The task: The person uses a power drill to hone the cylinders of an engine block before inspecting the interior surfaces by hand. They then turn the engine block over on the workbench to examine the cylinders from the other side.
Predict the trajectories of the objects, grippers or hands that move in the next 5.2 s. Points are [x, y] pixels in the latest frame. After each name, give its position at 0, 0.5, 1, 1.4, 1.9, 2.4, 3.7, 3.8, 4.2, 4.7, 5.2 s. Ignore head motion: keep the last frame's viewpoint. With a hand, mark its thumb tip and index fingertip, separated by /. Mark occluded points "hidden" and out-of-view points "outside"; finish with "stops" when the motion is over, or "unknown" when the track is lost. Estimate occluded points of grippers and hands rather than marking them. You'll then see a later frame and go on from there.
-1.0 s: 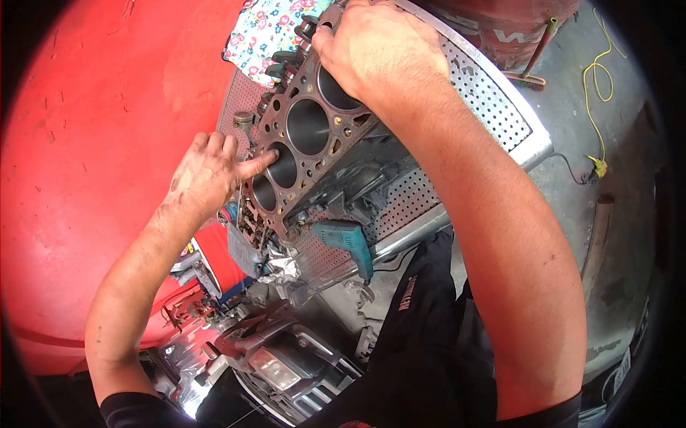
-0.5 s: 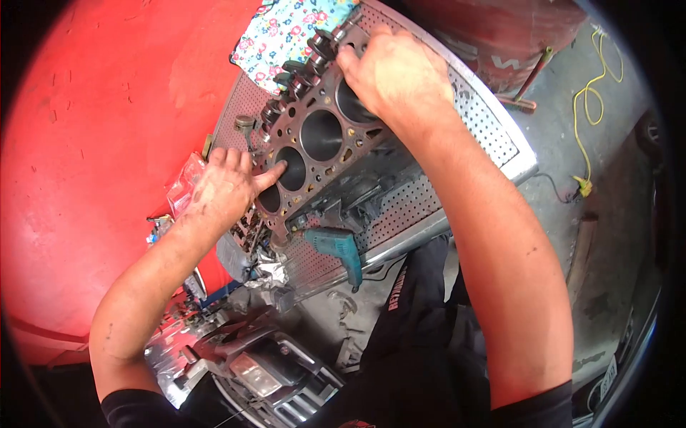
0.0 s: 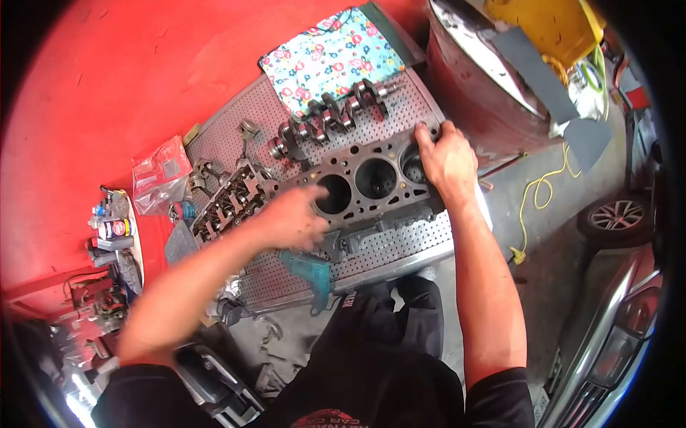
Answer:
four-cylinder engine block: [364, 190] [346, 191] [349, 190] [355, 192] [355, 191] [352, 191] [348, 195] [349, 195] [349, 211] [356, 225] [356, 225]
left hand: [321, 225]/[326, 193] [339, 206]/[335, 180] [343, 197]/[338, 181] [367, 219]/[350, 189] [363, 224]/[349, 190] [369, 212]/[355, 192] [360, 202]/[357, 198] [344, 221]/[345, 220] [380, 351]/[374, 352] [405, 353]/[406, 353] [324, 307]/[310, 300]
right hand: [420, 126]/[441, 134] [417, 123]/[440, 133] [416, 122]/[445, 125] [418, 122]/[449, 123] [418, 121]/[444, 124] [415, 121]/[440, 126] [415, 122]/[442, 127] [415, 122]/[441, 129] [403, 150]/[424, 109] [392, 170]/[386, 133] [405, 179]/[401, 140]

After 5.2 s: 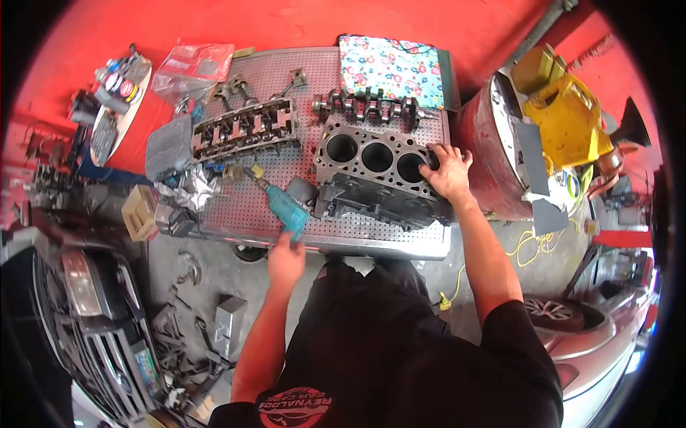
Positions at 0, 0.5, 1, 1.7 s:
left hand: [301, 243]/[289, 233] [350, 128]/[332, 130] [351, 118]/[339, 126] [344, 146]/[338, 160]
right hand: [422, 170]/[432, 145] [441, 177]/[464, 174] [445, 191]/[453, 169] [438, 168]/[426, 174]

